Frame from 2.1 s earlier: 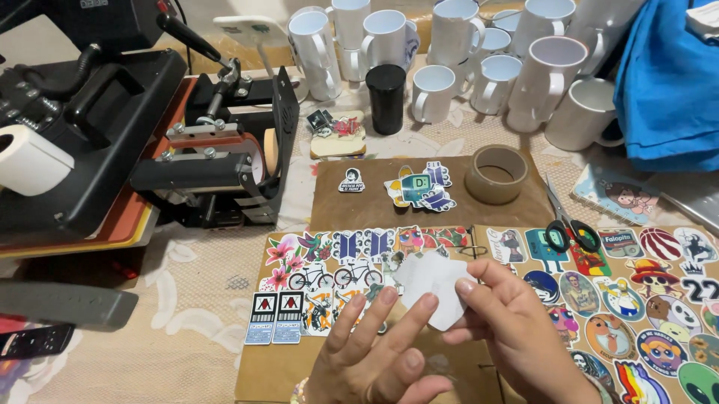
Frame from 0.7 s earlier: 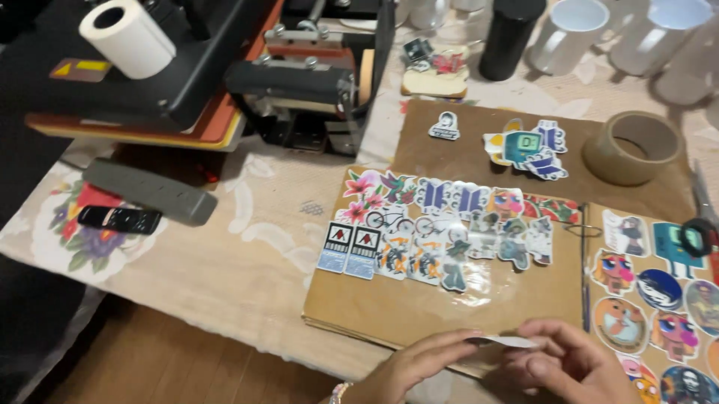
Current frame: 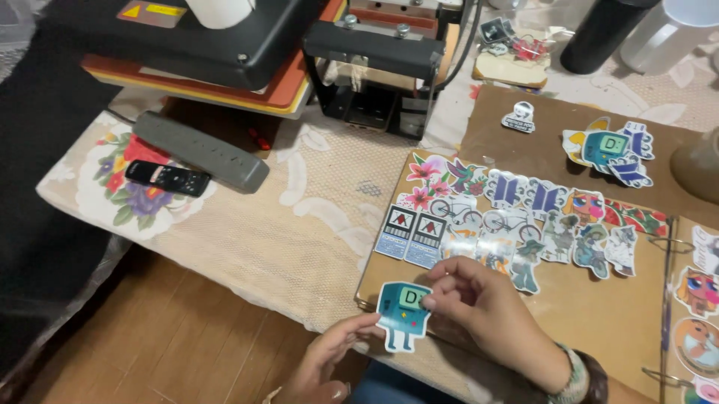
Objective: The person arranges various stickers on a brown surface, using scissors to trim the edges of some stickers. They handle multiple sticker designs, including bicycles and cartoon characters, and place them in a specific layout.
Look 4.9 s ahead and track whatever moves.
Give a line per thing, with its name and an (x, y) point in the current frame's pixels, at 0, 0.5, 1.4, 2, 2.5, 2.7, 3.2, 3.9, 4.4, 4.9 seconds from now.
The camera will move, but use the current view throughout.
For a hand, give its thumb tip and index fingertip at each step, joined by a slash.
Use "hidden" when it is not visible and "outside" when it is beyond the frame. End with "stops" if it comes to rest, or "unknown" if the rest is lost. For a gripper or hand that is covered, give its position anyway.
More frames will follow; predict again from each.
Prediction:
teal BMO robot sticker: (403, 314) (587, 300) (559, 290) (561, 288) (559, 291) (571, 287) stops
teal BMO robot sticker: (604, 149) (604, 149) (604, 149) (604, 149) (604, 149) (604, 149) (597, 148) (693, 305) (716, 352) (688, 345)
left hand: (344, 387)/(376, 318) (537, 396)/(524, 355) (592, 401)/(566, 308) outside/(558, 312) outside/(556, 313) (574, 374)/(560, 309) (531, 320)/(529, 318) (565, 318)/(560, 314) outside/(701, 341) (663, 348)/(609, 254)
right hand: (425, 302)/(428, 284) (625, 300)/(628, 274) (577, 288)/(595, 257) (571, 322)/(563, 293) (566, 321)/(569, 308) (633, 186)/(618, 176) (604, 139)/(607, 126) outside outside/(698, 364) (707, 389)/(704, 373)

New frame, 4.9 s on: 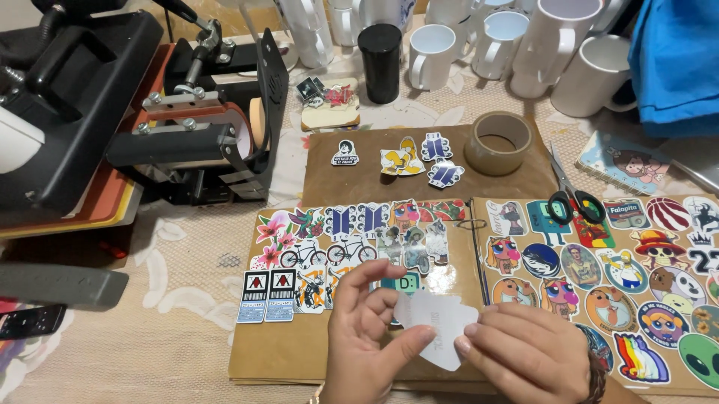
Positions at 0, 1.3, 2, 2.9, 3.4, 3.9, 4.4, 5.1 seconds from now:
teal BMO robot sticker: (436, 327) (448, 292) stops
yellow Homer Simpson sticker: (401, 158) (401, 158) (401, 158) (401, 158) (401, 158) (398, 153) (395, 117) (394, 163)
left hand: (431, 333)/(384, 265) (468, 393)/(451, 314) (467, 401)/(454, 320) outside/(452, 321) (438, 358)/(456, 323) (355, 267)/(365, 242) (385, 139)/(380, 145) (319, 209)/(327, 179)
right hand: (473, 354)/(463, 343) (456, 284)/(454, 257) (457, 278)/(455, 255) (439, 279)/(458, 240) (442, 264)/(455, 226) (404, 165)/(394, 162) (429, 141)/(424, 119) (436, 188)/(449, 167)

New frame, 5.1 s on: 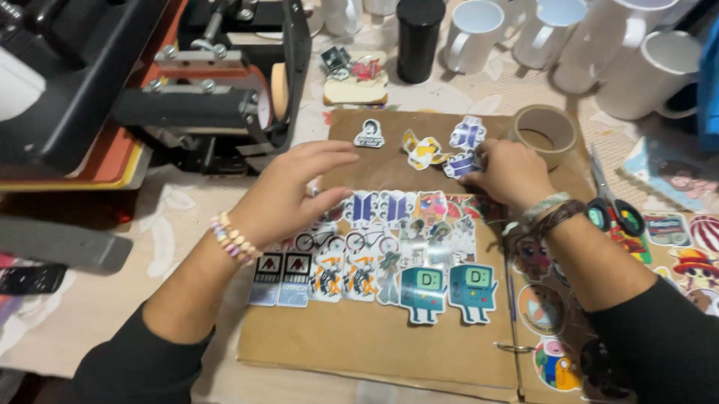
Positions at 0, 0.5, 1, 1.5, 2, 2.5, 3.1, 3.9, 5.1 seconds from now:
piece of clear tape: hidden (241, 149) (241, 149) (253, 112) (258, 114) (422, 328) (437, 312) (442, 296) (445, 275)
left hand: (348, 191)/(359, 159) (223, 224)/(224, 216) (249, 155)/(242, 145) (264, 117)/(247, 109) (269, 101)/(261, 111) (423, 335)/(383, 279) (428, 318)/(431, 308) (436, 302)/(447, 291) (441, 299)/(452, 278)
right hand: (464, 179)/(480, 157) (467, 164)/(493, 140) (523, 195)/(532, 162) (527, 207)/(532, 181) (515, 224)/(515, 203) (426, 310)/(422, 314) (438, 311)/(430, 309) (434, 303)/(416, 286) (452, 280)/(437, 275)

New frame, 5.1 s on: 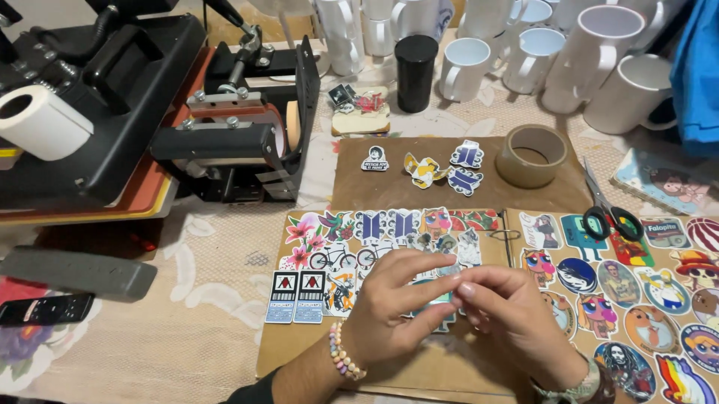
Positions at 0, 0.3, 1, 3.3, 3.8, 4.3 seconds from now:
piece of clear tape: hidden hidden hidden (281, 170) (281, 170) (334, 227)
left hand: (452, 301)/(461, 279) (442, 294)/(444, 271) (446, 303)/(450, 274) (263, 197)/(248, 182) (275, 182)/(271, 176) (338, 226)/(336, 230)
right hand: (462, 289)/(448, 285) (451, 289)/(448, 299) (441, 310)/(442, 306) unknown

